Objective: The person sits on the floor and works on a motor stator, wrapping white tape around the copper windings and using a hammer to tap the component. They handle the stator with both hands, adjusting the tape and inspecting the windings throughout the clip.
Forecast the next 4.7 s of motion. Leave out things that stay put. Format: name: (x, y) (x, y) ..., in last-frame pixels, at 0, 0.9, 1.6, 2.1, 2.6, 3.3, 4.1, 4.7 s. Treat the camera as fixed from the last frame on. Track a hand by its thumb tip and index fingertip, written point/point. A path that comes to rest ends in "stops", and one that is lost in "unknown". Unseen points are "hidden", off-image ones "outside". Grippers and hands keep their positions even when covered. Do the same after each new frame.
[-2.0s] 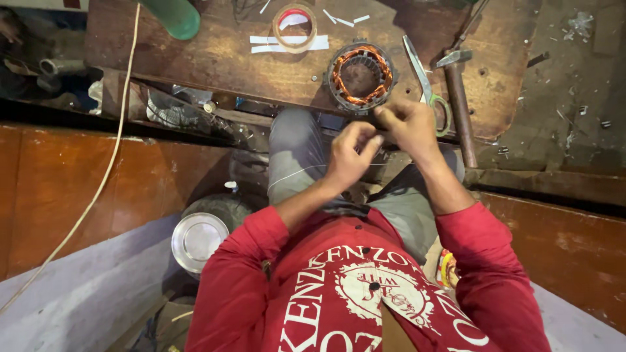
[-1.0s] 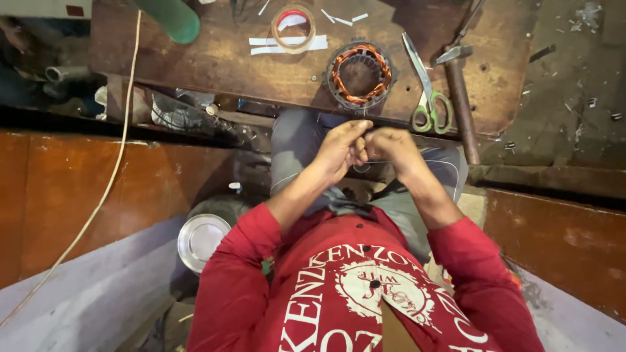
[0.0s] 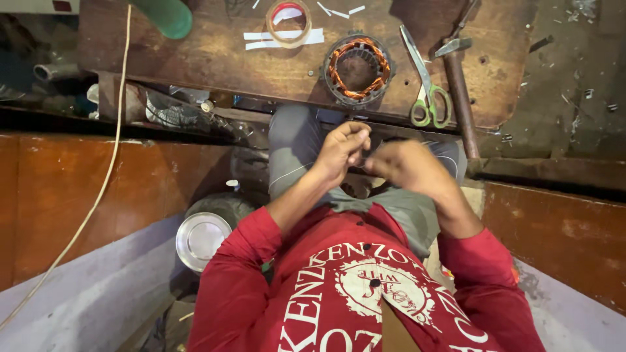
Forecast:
left hand: (365, 134)/(368, 134) (367, 125)/(377, 128) (333, 98)/(337, 111) (352, 157)/(353, 144) (347, 120)/(355, 120) (344, 135)/(352, 124) (308, 95)/(304, 74) (292, 53)/(270, 30)
right hand: (373, 156)/(373, 152) (379, 174)/(378, 169) (372, 125)/(361, 123) (345, 125)/(340, 122) (358, 127)/(361, 121) (364, 137)/(352, 113) (388, 115)/(406, 88) (368, 59)/(359, 38)

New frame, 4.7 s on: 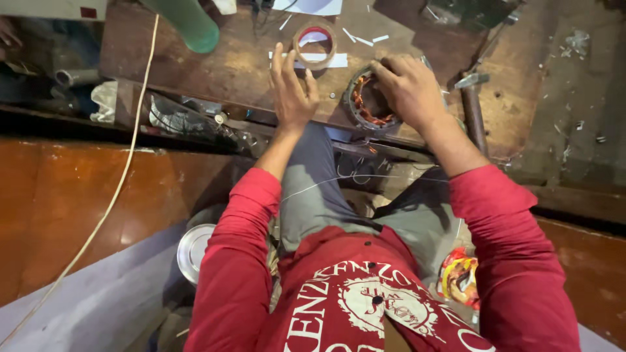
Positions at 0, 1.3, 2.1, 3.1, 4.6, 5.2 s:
dark grey stator with copper windings: (374, 99) (370, 90) (375, 90) (366, 23) (363, 28) (363, 28)
silver stator with copper windings: outside outside outside outside (362, 15) (394, 118)
left hand: (308, 72)/(289, 49) (301, 68)/(294, 53) (294, 77)/(285, 53) (298, 81)/(293, 59) (304, 79)/(297, 55) (311, 86)/(305, 68)
right hand: (382, 84)/(375, 63) (388, 61)/(393, 33) (385, 83)/(395, 67) (379, 3)/outside (406, 49)/(408, 22) (401, 97)/(396, 94)

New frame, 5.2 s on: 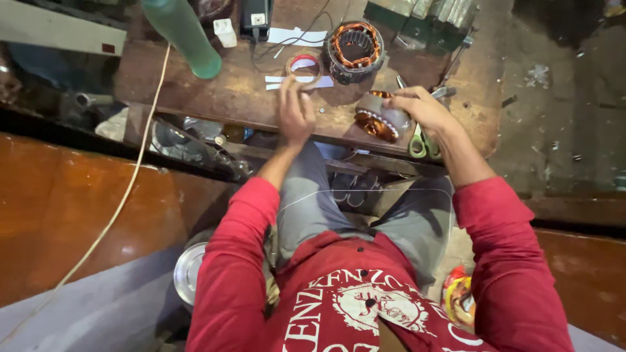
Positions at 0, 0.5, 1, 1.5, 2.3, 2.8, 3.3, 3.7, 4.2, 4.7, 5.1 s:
silver stator with copper windings: (382, 115) (398, 110) (402, 118) (384, 114) (383, 106) (389, 120) (404, 110) (410, 107) (401, 116) (412, 109) (413, 104)
hammer with wooden handle: (443, 98) (443, 98) (443, 98) (443, 98) (443, 98) (443, 98) (443, 98) (465, 120) (445, 146) (437, 155) (422, 147)
green-handled scissors: (420, 132) (420, 132) (420, 132) (420, 132) (420, 132) (420, 132) (420, 132) (429, 127) (440, 119) stops
left hand: (308, 95)/(303, 80) (397, 113)/(396, 85) (404, 126)/(399, 89) (388, 125)/(380, 82) (388, 123)/(385, 85) (391, 131)/(390, 93) (404, 117)/(406, 84) (415, 111)/(412, 82) (411, 114)/(405, 91) (417, 106)/(416, 85) (416, 105)/(418, 82)
right hand: (390, 103)/(386, 102) (417, 148)/(422, 140) (371, 148)/(399, 120) (365, 150)/(385, 127) (360, 141)/(380, 116) (359, 142)/(370, 123) (461, 131)/(476, 120) (458, 127)/(468, 121) (429, 149)/(443, 145) (426, 164)/(440, 146) (416, 160)/(430, 140)

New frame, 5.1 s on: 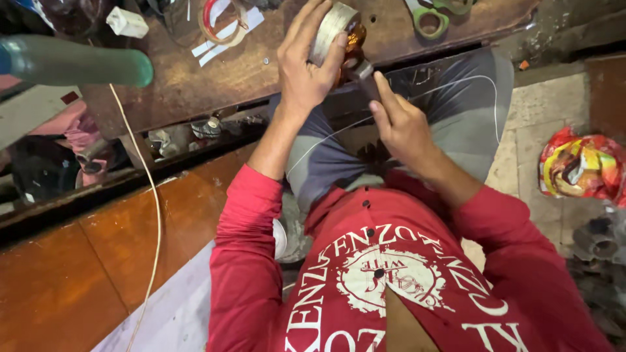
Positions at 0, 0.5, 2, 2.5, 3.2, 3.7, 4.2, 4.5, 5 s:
silver stator with copper windings: (338, 39) (336, 42) hidden (332, 48) (331, 67) (339, 65) (339, 51) (337, 48) (336, 54)
hammer with wooden handle: (373, 92) (373, 94) (388, 101) (375, 97) (366, 98) (368, 100) (388, 95) (378, 94) (386, 97)
right hand: (377, 108)/(383, 74) (380, 108)/(386, 74) (385, 111)/(393, 80) (372, 107)/(373, 76) (368, 114)/(368, 84) (369, 113)/(370, 82) (387, 110)/(392, 80) (378, 107)/(379, 76) (379, 113)/(381, 83)

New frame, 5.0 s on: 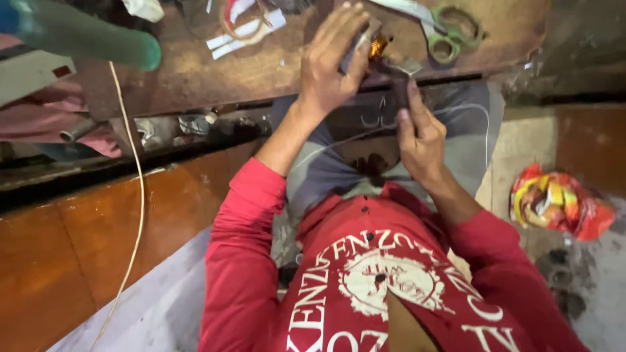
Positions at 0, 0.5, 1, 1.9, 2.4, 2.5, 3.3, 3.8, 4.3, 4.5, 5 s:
silver stator with copper windings: (363, 44) (360, 53) (363, 37) (364, 39) (372, 37) (372, 51) (378, 32) (368, 49) (370, 38) (370, 46) (366, 53)
hammer with wooden handle: (403, 93) (398, 101) (414, 100) (390, 83) (391, 86) (399, 97) (423, 98) (416, 97) (397, 83) (402, 86) (399, 96)
left hand: (363, 40)/(361, 12) (352, 58)/(349, 34) (361, 31)/(353, 6) (378, 13)/(374, 16) (373, 27)/(374, 6) (371, 29)/(373, 7) (365, 50)/(369, 26) (378, 27)/(377, 6) (384, 6)/outside (383, 4)/outside (373, 29)/(374, 12)
right hand: (394, 109)/(400, 79) (400, 118)/(409, 88) (414, 119)/(425, 89) (391, 106)/(398, 76) (392, 110)/(398, 79) (397, 107)/(402, 78) (423, 112)/(436, 84) (416, 115)/(428, 86) (404, 100)/(414, 69) (399, 100)/(408, 68) (397, 108)/(405, 77)

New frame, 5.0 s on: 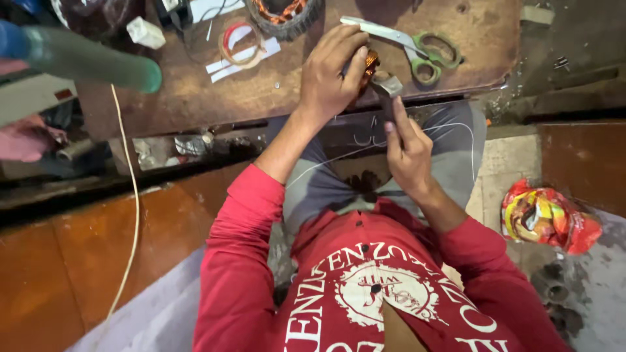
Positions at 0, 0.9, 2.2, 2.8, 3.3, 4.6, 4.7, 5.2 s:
silver stator with copper windings: (358, 68) (360, 63) (335, 79) (339, 81) (325, 95) stops
hammer with wooden handle: (388, 109) (450, 68) (465, 79) stops
left hand: (364, 47)/(365, 31) (356, 63)/(359, 43) (326, 77)/(311, 54) (341, 113)/(331, 108) (323, 106)/(306, 78) (334, 107)/(297, 97) (335, 107)/(300, 98) (333, 102)/(307, 95)
right hand: (387, 120)/(394, 91) (439, 92)/(455, 61) (351, 127)/(338, 88) (357, 114)/(347, 102) (342, 108)/(332, 73) (333, 79)/(310, 72) (331, 76)/(305, 77) (331, 82)/(308, 84)

